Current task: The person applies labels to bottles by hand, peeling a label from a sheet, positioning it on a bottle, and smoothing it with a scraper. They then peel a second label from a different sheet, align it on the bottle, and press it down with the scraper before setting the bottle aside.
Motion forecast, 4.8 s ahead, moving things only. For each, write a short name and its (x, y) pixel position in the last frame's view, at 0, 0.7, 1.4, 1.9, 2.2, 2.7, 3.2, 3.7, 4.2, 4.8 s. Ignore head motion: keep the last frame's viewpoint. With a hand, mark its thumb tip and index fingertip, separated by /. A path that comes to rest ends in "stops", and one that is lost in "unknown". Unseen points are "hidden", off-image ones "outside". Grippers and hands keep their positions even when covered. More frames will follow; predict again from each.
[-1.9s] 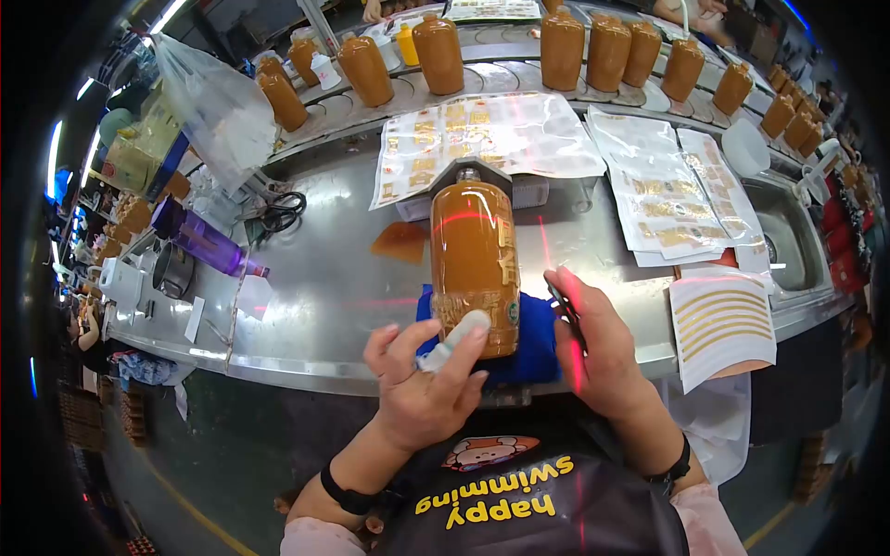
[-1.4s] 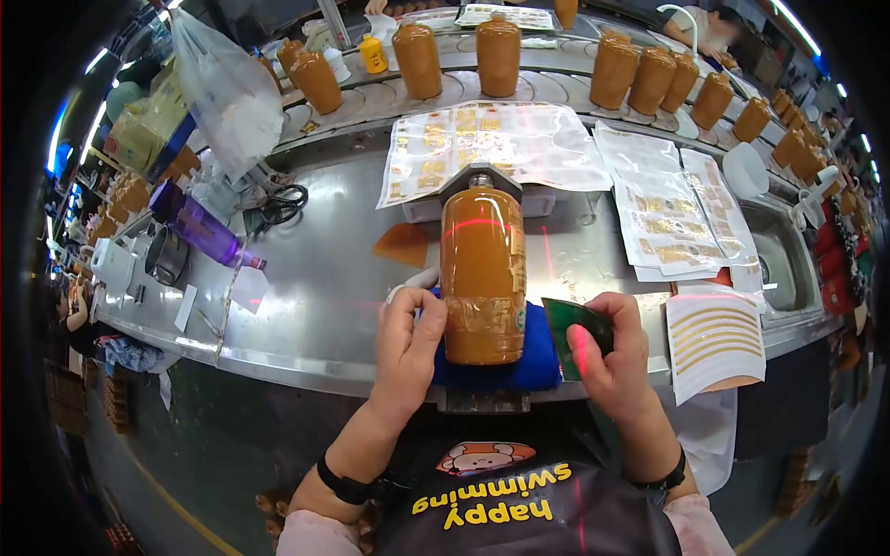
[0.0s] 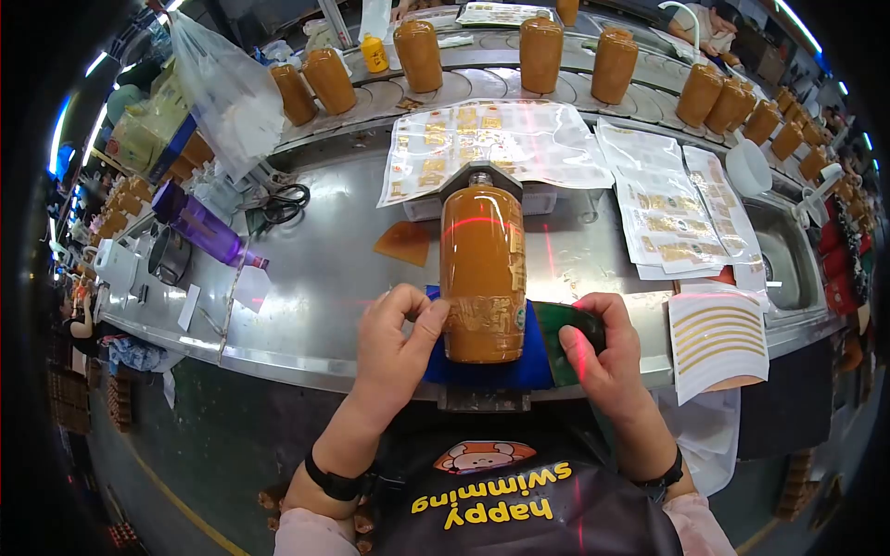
green plastic scraper: (566, 335) (538, 256) (524, 311) (528, 312) (535, 313) (547, 320) (542, 341) (541, 340) (541, 343) (546, 337)
left hand: (437, 306)/(426, 314) (479, 360)/(434, 294) (463, 359)/(436, 306) (466, 372)/(434, 308) (489, 364)/(433, 288) (485, 357)/(426, 284) (470, 390)/(455, 351) (447, 382)/(427, 334) (477, 371)/(445, 311) (479, 358)/(429, 281)
right hand: (564, 331)/(577, 309) (535, 267)/(540, 235) (519, 298)/(527, 272) (525, 302)/(532, 276) (533, 303)/(538, 277) (538, 309)/(538, 297) (540, 327)/(545, 316) stops

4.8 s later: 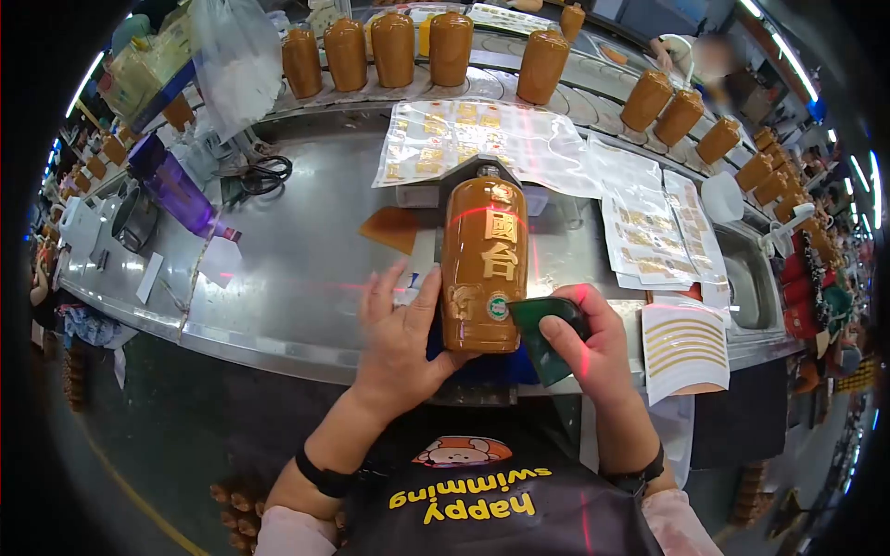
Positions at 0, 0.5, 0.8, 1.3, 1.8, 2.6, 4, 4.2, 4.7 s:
green plastic scraper: (547, 331) (490, 323) (481, 389) (527, 310) (638, 327) hidden (627, 319) (633, 320) (639, 320)
thin gold strip label: hidden hidden hidden hidden hidden (677, 361) (549, 356) (566, 348) (589, 346)
left hand: (475, 349)/(434, 266) (476, 342)/(436, 258) (478, 347)/(436, 257) (489, 358)/(461, 278) (460, 349)/(421, 286) unknown
right hand: (539, 325)/(544, 310) (500, 359)/(486, 331) (487, 401)/(464, 382) (518, 315)/(522, 294) (640, 316)/(637, 293) (689, 379)/(686, 366) (593, 362)/(599, 356) (601, 361)/(605, 357) (608, 359)/(614, 356)

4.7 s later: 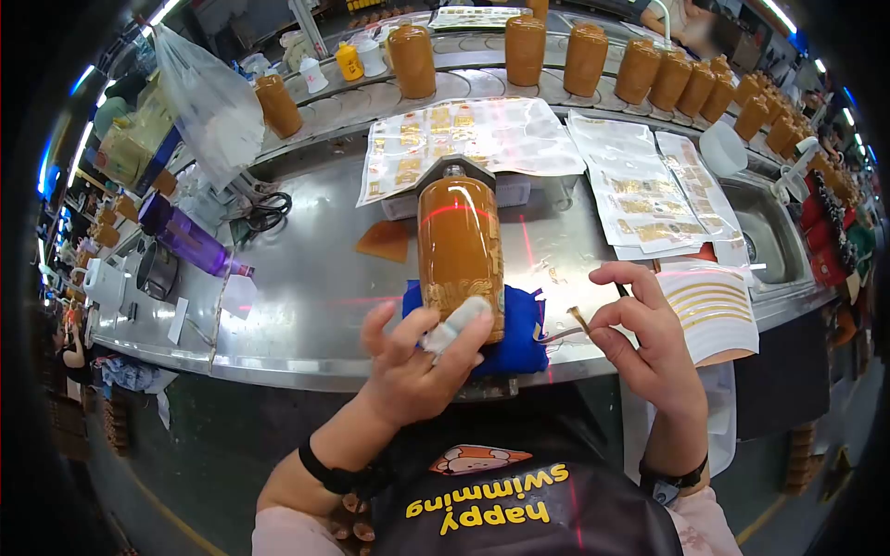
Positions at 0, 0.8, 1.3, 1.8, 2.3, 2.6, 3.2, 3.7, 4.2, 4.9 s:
brown ceramic bottle with gold lettering: (460, 256) (460, 257) (458, 257) (443, 252) (450, 260) stops
green plastic scraper: (622, 291) (605, 287) (598, 283) (540, 290) hidden hidden hidden hidden (528, 324) (525, 325)
thin gold strip label: (570, 325) (561, 323) (555, 321) (485, 354) (480, 337) (482, 338) (494, 337) (496, 336) (478, 340) (473, 340)
left hand: (467, 351)/(481, 324) (463, 356)/(448, 302) (443, 352)/(415, 296) (473, 357)/(475, 339) (424, 338)/(422, 341) (422, 333)/(415, 315) (449, 335)/(415, 283) (447, 334)/(414, 283) (433, 329)/(415, 283) (426, 345)/(398, 304)
right hand: (593, 337)/(599, 332) (580, 331)/(586, 326) (571, 325)/(578, 322) (505, 358)/(508, 346) (511, 335)/(515, 335) (514, 333)/(520, 335) (527, 334)/(532, 335) (524, 329)/(531, 334) (487, 341)/(514, 327) (485, 342)/(514, 327)

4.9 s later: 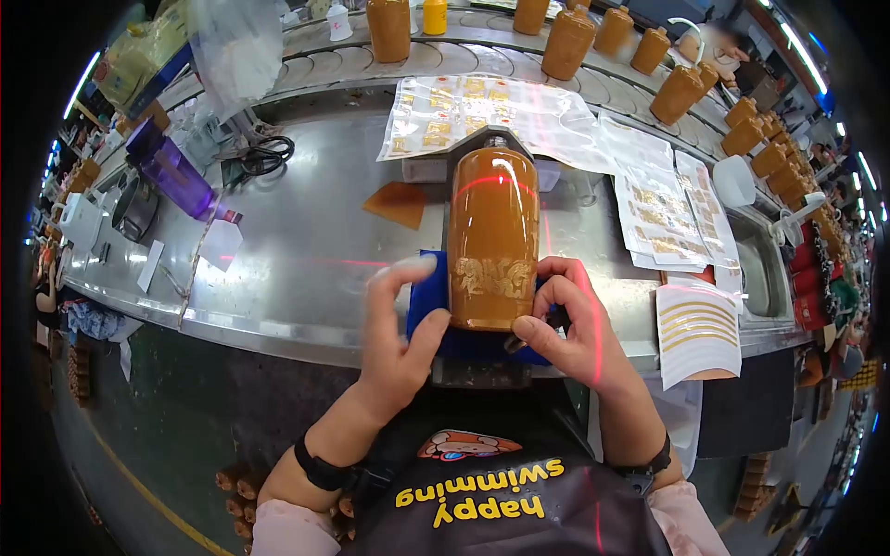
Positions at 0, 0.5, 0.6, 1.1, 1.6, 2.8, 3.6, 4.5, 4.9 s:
green plastic scraper: (558, 317) (564, 315) (565, 315) hidden hidden hidden hidden (606, 309) (604, 319)
thin gold strip label: (503, 327) (515, 326) (516, 325) (524, 329) (532, 333) (521, 329) stops
left hand: (451, 325)/(427, 275) (475, 357)/(494, 358) (478, 359)/(499, 361) (512, 349)/(537, 340) (479, 363)/(490, 358) (479, 329)/(462, 285) (448, 350)/(461, 343) (459, 332)/(440, 311) (477, 311)/(449, 277)
right hand: (515, 330)/(544, 317) (528, 338)/(542, 321) (532, 337)/(545, 322) (538, 332)/(546, 320) (560, 327)/(573, 327) (556, 339)/(573, 335) (556, 344)/(580, 330) (580, 350)/(592, 340) (570, 334)/(584, 332)

